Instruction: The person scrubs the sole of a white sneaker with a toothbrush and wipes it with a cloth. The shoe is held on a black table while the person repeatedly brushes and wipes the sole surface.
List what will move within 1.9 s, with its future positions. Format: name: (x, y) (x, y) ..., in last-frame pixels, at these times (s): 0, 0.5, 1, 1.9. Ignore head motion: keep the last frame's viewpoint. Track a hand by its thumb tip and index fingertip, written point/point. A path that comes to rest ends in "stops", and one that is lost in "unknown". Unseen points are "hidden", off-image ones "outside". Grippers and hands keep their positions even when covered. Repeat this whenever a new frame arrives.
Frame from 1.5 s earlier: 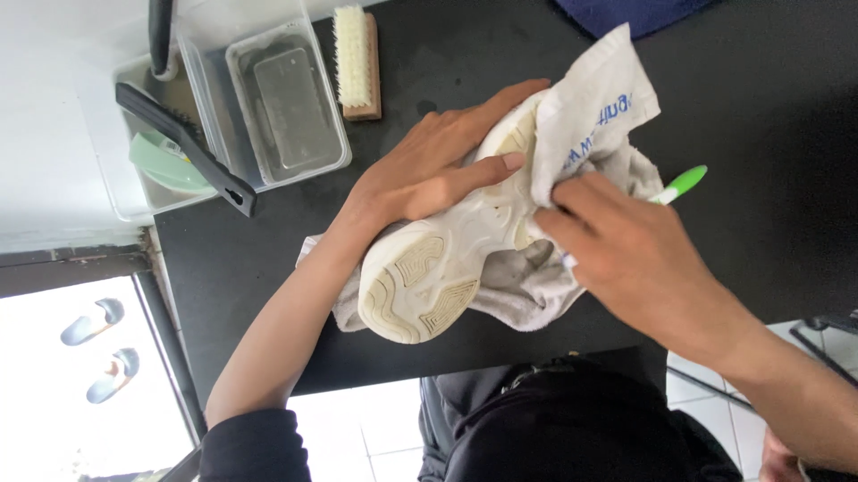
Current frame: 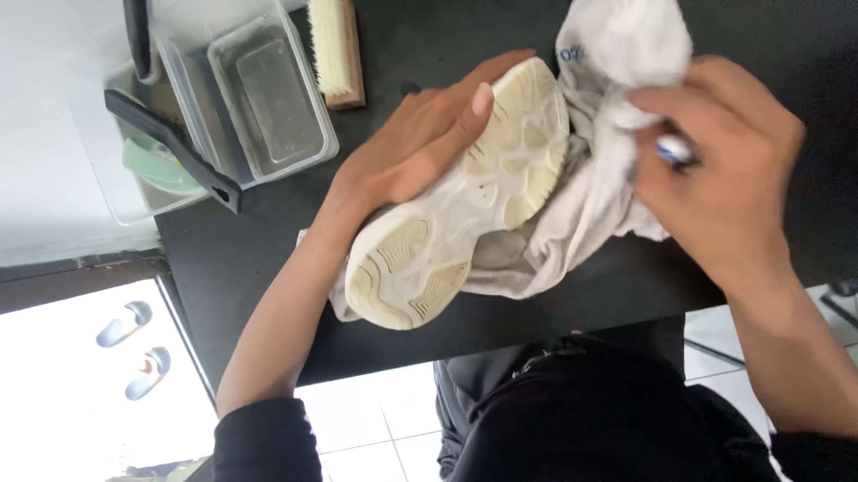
white cloth with blue lettering: (597, 167) (599, 169) (594, 182) (572, 179)
green and white toothbrush: (678, 151) (785, 174) (748, 135) (728, 121)
right hand: (662, 121)/(635, 101) (661, 132)/(636, 109) (604, 151)/(578, 139) (596, 151)/(563, 151)

